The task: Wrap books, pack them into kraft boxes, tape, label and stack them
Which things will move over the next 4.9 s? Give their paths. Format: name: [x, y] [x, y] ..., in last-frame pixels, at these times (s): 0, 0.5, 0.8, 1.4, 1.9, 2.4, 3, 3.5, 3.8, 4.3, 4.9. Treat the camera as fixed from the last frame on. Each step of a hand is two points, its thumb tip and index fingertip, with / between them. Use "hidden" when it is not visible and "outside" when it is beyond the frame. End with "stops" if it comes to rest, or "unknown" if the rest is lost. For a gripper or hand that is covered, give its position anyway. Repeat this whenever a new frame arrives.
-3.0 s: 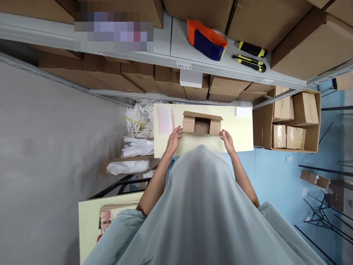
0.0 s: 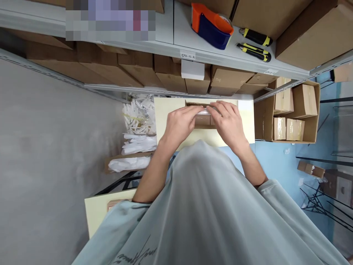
small kraft cardboard box with white label: [203, 120] [203, 120] [203, 120] [207, 111] [206, 113] [204, 110] [205, 112] stops
orange and blue tape dispenser: [212, 26] [212, 26] [212, 26] [212, 26] [212, 26] [212, 26] [212, 26] [212, 26] [212, 26] [210, 22] [212, 94]
pink and white wrapped book: [204, 111] [206, 118] [205, 121] [206, 117] [206, 117] [203, 112] [203, 115] hidden hidden hidden hidden
left hand: [192, 115]/[203, 108] [200, 118]/[205, 116] [204, 119]/[203, 118] [194, 121]/[188, 109] [203, 123]/[189, 105] [193, 119]/[188, 101] [198, 118]/[191, 105] [192, 113]/[189, 106] [190, 113]/[188, 105] [210, 35]/[215, 19] [206, 107]/[204, 104]
right hand: [214, 114]/[203, 106] [213, 117]/[211, 118] unknown

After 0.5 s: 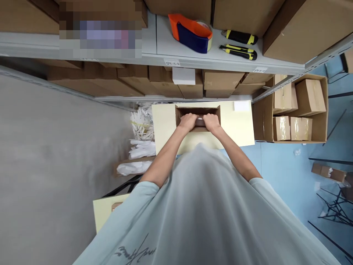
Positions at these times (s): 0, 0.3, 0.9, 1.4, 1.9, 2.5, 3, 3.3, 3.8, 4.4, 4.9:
orange and blue tape dispenser: [191, 34] [191, 34] [191, 34] [191, 34] [191, 34] [191, 34] [191, 34] [191, 34] [190, 28] [196, 98] [191, 124]
left hand: [193, 122]/[199, 120] [198, 122]/[197, 122] [186, 126]/[179, 114] [196, 127]/[180, 110] [185, 123]/[179, 106] [191, 123]/[183, 110] [185, 117]/[182, 111] [183, 117]/[181, 110] [185, 41]/[188, 25] [190, 111]/[190, 108] [166, 118]/[169, 108]

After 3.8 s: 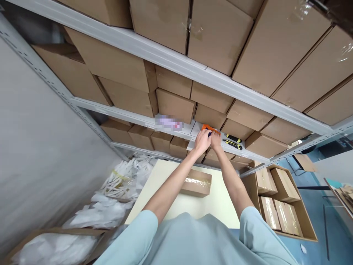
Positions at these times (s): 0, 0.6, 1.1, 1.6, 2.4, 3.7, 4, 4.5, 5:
orange and blue tape dispenser: [210, 130] [205, 164] [197, 183] [197, 190] [202, 178] [214, 183] [216, 188] [219, 193] [215, 169]
left hand: [209, 136]/[212, 131] [200, 172]/[199, 170] [187, 173]/[188, 167] [189, 179]/[188, 181] [177, 176]/[176, 177] [183, 180]/[179, 182] [182, 179]/[178, 181] [182, 179]/[176, 183] [177, 188]/[174, 189]
right hand: [211, 135]/[211, 132] [203, 172]/[203, 170] [195, 190]/[196, 185] [196, 197]/[199, 196] [200, 182]/[207, 181] [213, 182]/[220, 184] unknown

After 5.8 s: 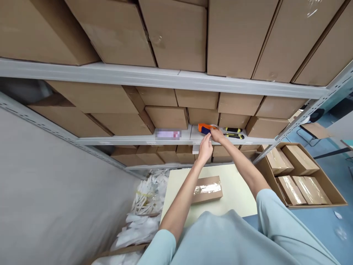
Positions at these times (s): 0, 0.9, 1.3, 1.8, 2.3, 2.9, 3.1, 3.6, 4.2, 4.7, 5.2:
small kraft cardboard box with white label: [206, 189] [208, 188] [208, 188] [206, 174] [205, 182] stops
orange and blue tape dispenser: [206, 129] [209, 130] [209, 130] [209, 130] [209, 130] [209, 129] [207, 142] [228, 189] [242, 198] [242, 198] [242, 192]
left hand: [209, 142]/[212, 134] [204, 190]/[194, 186] [198, 192]/[189, 189] [193, 188]/[192, 181] [191, 196]/[188, 185] [207, 150]/[208, 142] [206, 166]/[204, 160] [230, 200]/[228, 198] [238, 208]/[238, 205] [235, 209]/[234, 208] [213, 207]/[212, 210]
right hand: [212, 136]/[210, 130] [217, 184]/[223, 180] [224, 183]/[227, 180] [223, 185]/[223, 183] [225, 189]/[225, 184] [211, 134]/[211, 129] [208, 148]/[208, 145] [229, 197]/[224, 198] [246, 204]/[241, 201] [247, 204]/[243, 201] [246, 196]/[248, 193]

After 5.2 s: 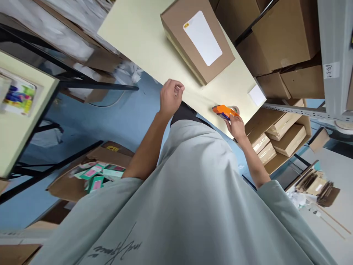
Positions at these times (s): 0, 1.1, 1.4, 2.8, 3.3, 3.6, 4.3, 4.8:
small kraft cardboard box with white label: [199, 39] [208, 48] [210, 54] [198, 71] [200, 73] [200, 75] [195, 72] [200, 72]
orange and blue tape dispenser: [225, 113] [212, 109] [215, 115] [198, 100] [221, 120] [229, 101] [206, 107] [217, 123]
left hand: [186, 86]/[182, 90] [206, 69]/[195, 59] [204, 71]/[192, 61] [189, 55]/[191, 41] [188, 57]/[190, 42] [192, 62]/[194, 45] [211, 88]/[211, 82] [205, 101]/[205, 98]
right hand: [225, 119]/[227, 119] [213, 116]/[212, 116] [214, 123]/[215, 120] [202, 109]/[196, 104] [223, 126]/[220, 121] [229, 109]/[228, 105] [208, 115]/[204, 110] [218, 129]/[215, 123]

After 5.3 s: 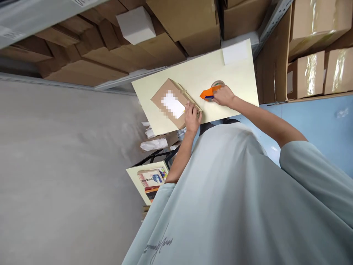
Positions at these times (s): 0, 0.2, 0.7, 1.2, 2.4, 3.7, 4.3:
small kraft cardboard box with white label: [174, 104] [173, 103] [149, 104] [144, 112] [173, 100] [164, 95] [166, 102]
orange and blue tape dispenser: [212, 92] [207, 94] [167, 46] outside hidden hidden hidden
left hand: [201, 111]/[201, 111] [201, 110]/[202, 111] [176, 84]/[166, 66] outside [183, 119]/[175, 117] [153, 92]/[161, 101] [171, 100]/[173, 99]
right hand: [213, 99]/[215, 95] [207, 95]/[211, 94] [166, 48]/[178, 50] outside [196, 113]/[199, 110] [202, 91]/[203, 93] [190, 96]/[202, 96]

